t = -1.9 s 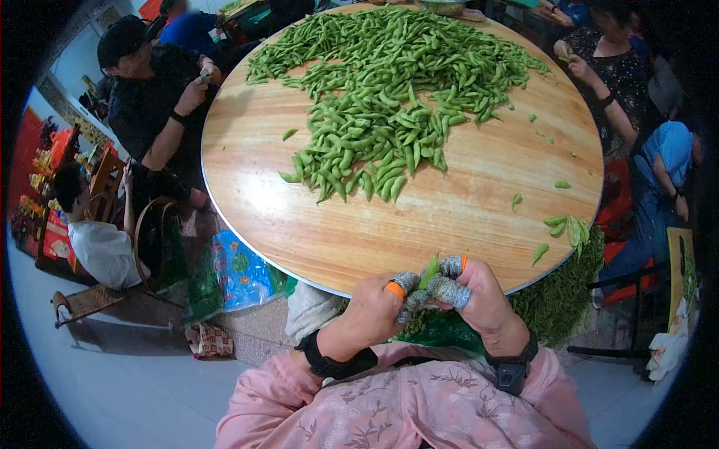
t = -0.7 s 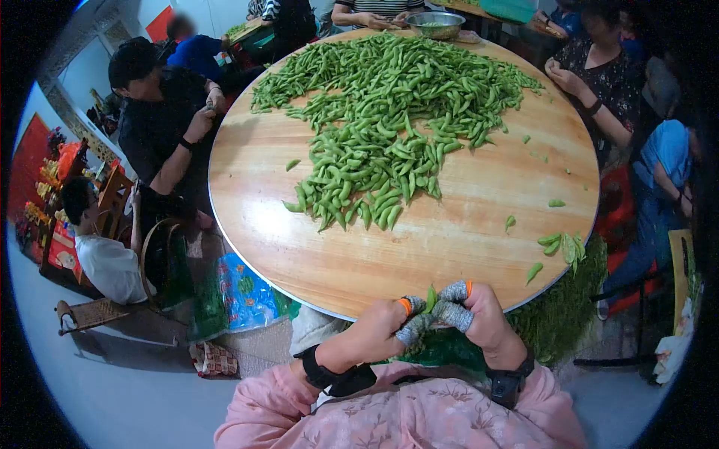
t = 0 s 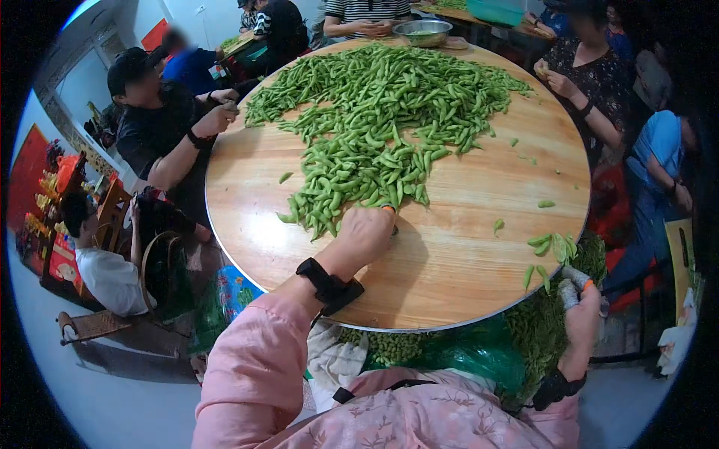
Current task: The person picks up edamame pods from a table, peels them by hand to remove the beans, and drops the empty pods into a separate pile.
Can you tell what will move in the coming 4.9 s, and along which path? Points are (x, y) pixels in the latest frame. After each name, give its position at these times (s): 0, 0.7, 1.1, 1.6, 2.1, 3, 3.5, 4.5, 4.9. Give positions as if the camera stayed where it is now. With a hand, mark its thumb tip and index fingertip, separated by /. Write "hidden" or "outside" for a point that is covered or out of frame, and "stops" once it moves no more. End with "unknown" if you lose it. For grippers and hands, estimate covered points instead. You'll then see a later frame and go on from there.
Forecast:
green edamame pod: hidden (380, 280) (379, 267) (406, 288) (417, 302) (414, 316) (414, 315) (417, 318) (419, 311)
left hand: (383, 228)/(378, 225) (379, 297)/(363, 286) (375, 293)/(367, 285) (390, 305)/(387, 296) (397, 329)/(403, 311) (397, 335)/(399, 323) (409, 325)/(406, 325) (408, 338)/(411, 325) (411, 324)/(412, 323)
right hand: (566, 284)/(568, 271) (474, 302)/(472, 288) (432, 308)/(431, 288) (436, 300)/(429, 283) (435, 302)/(427, 300) (427, 315)/(420, 314) (423, 320)/(417, 316) (425, 319)/(417, 317) (426, 314)/(423, 304)

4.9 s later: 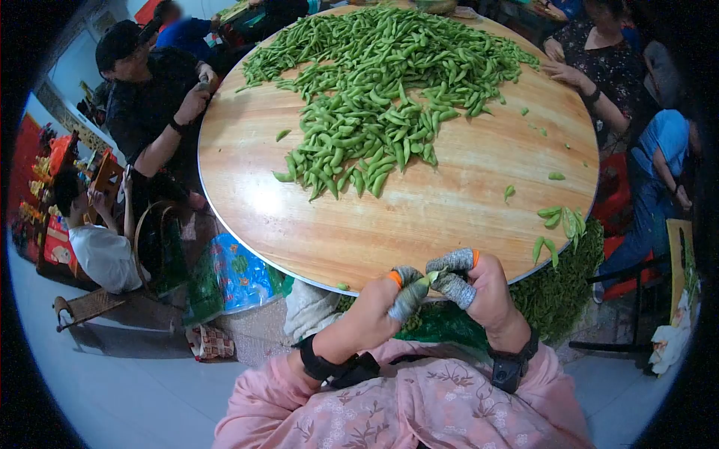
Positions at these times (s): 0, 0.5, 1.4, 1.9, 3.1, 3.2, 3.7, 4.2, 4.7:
green edamame pod: (429, 278) (418, 281) (551, 226) (547, 229) stops
green edamame pod: hidden hidden hidden (383, 193) (426, 273) (426, 276) (424, 282) (420, 278) (428, 273)
left hand: (421, 293)/(422, 292) (405, 267)/(414, 279) (386, 276)/(387, 256) (371, 198)/(365, 196) (408, 290)/(408, 277) (409, 291)/(411, 281) (416, 287)/(414, 293) (405, 284)/(414, 276) (411, 282)/(412, 282)
right hand: (438, 283)/(434, 271) (428, 288)/(423, 277) (580, 245)/(584, 234) (524, 257)/(523, 245) (433, 279)/(425, 275) (433, 281)/(426, 277) (433, 288)/(427, 279) (434, 279)/(429, 274) (434, 279)/(425, 269)

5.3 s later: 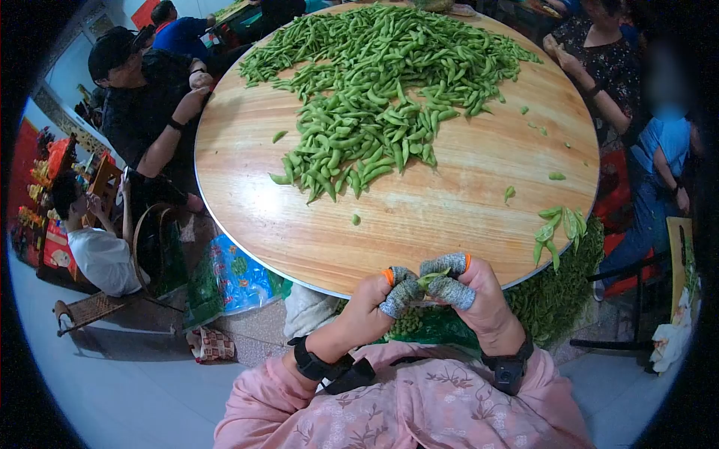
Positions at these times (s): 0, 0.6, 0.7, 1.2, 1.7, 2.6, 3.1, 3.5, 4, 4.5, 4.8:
green edamame pod: (431, 277) (430, 274) (427, 278) (432, 272) (425, 279) (519, 236) hidden hidden hidden hidden hidden
bunch of green edamame pods: (382, 149) (382, 149) (382, 149) (382, 149) (382, 149) (382, 149) (382, 149) (382, 149) (399, 149) (406, 204) (403, 209)
left hand: (416, 288)/(416, 295) (425, 293)/(422, 287) (407, 292)/(411, 280) (416, 279)/(418, 276) (413, 278)/(414, 274) (366, 246)/(375, 238) (391, 297)/(398, 275) (377, 196)/(400, 174) (418, 162)/(408, 125) (376, 236)/(385, 209) (379, 181)/(376, 162)
right hand: (434, 285)/(425, 272) (435, 278)/(427, 270) (434, 278)/(426, 271) (432, 282)/(426, 272) (421, 289)/(415, 279) (519, 248)/(519, 229) (596, 260)/(601, 250) (599, 267)/(602, 259) (573, 274)/(576, 265) (535, 259)/(540, 244) (499, 267)/(499, 252)

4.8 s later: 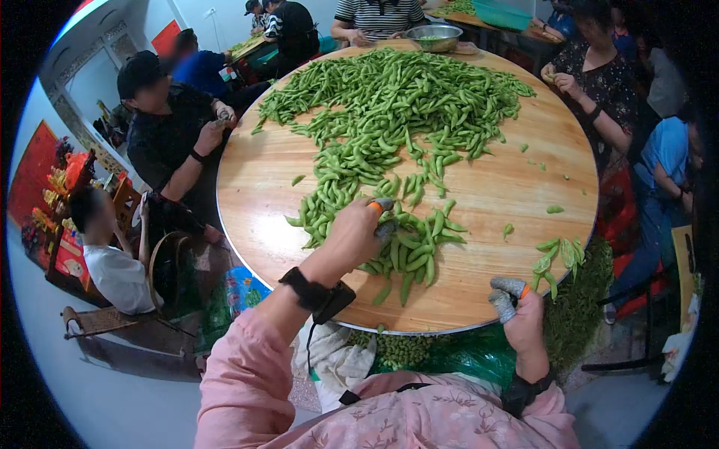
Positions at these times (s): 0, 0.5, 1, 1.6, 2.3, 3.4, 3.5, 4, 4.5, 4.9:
green edamame pod: hidden hidden (401, 282) (417, 312) (420, 313) (423, 312) (426, 309) (424, 315) (423, 311) (428, 305)
left hand: (387, 225)/(385, 208) (387, 204)/(381, 190) (415, 287)/(412, 272) (411, 316)/(412, 322) (417, 318)/(413, 317) (416, 327)/(423, 309) (407, 325)/(417, 302) (420, 327)/(418, 314) (418, 312)/(430, 307) (424, 312)/(434, 301)
right hand: (495, 298)/(495, 285) (473, 298)/(471, 285) (431, 304)/(424, 281) (431, 313)/(424, 306) (431, 315)/(426, 315) (436, 318)/(429, 313) (436, 316)/(431, 313) (434, 320)/(429, 312) (434, 318)/(430, 308) (443, 312)/(439, 304)

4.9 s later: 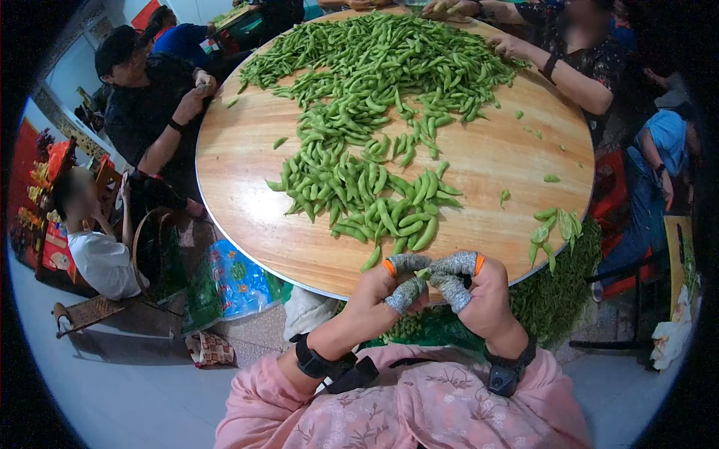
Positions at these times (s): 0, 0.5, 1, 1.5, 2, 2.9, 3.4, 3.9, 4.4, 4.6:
green edamame pod: (425, 274) (418, 281) (437, 271) (436, 266) (435, 269) (415, 287) (418, 303) (429, 296) (567, 267) hidden
left hand: (421, 282)/(431, 270) (414, 274)/(427, 264) (395, 298)/(403, 273) (414, 299)/(418, 279) (404, 307)/(408, 291) (405, 315)/(407, 306) (415, 321)/(411, 325) (416, 324)/(413, 306) (431, 242)/(422, 236) (432, 237)/(426, 234)
right hand: (442, 282)/(437, 273) (431, 295)/(426, 280) (459, 262)/(454, 261) (446, 282)/(439, 283) (439, 288)/(434, 289) (422, 308)/(418, 311) (426, 316)/(423, 313) (447, 312)/(439, 304) (575, 284)/(580, 265) (552, 282)/(554, 266)

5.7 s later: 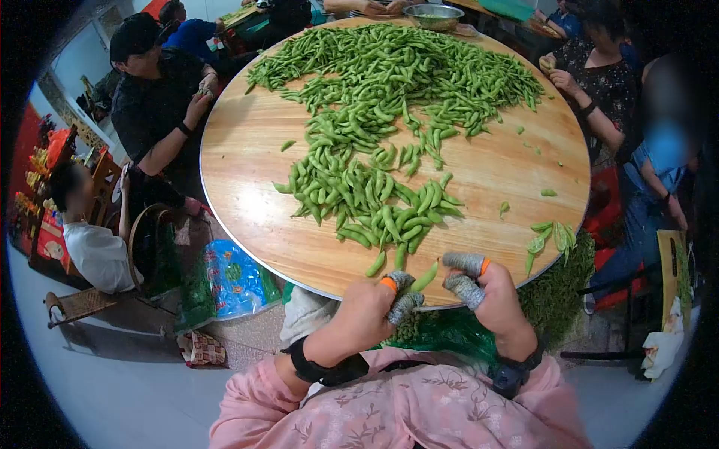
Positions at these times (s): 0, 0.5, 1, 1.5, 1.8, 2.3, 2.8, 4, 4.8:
left hand: (408, 308)/(406, 292) (410, 305)/(412, 288) (408, 300)/(410, 286) (417, 288)/(412, 285) (416, 289)/(415, 296) (404, 290)/(409, 285) (391, 293)/(402, 282) (381, 234)/(382, 219) (413, 289)/(413, 270)
right hand: (450, 283)/(445, 273) (444, 282)/(437, 286) (436, 279)/(430, 282) (431, 284)/(426, 281) (434, 290)/(428, 285) (428, 291)/(423, 286) (436, 284)/(432, 279) (557, 274)/(559, 261) (446, 274)/(438, 270)

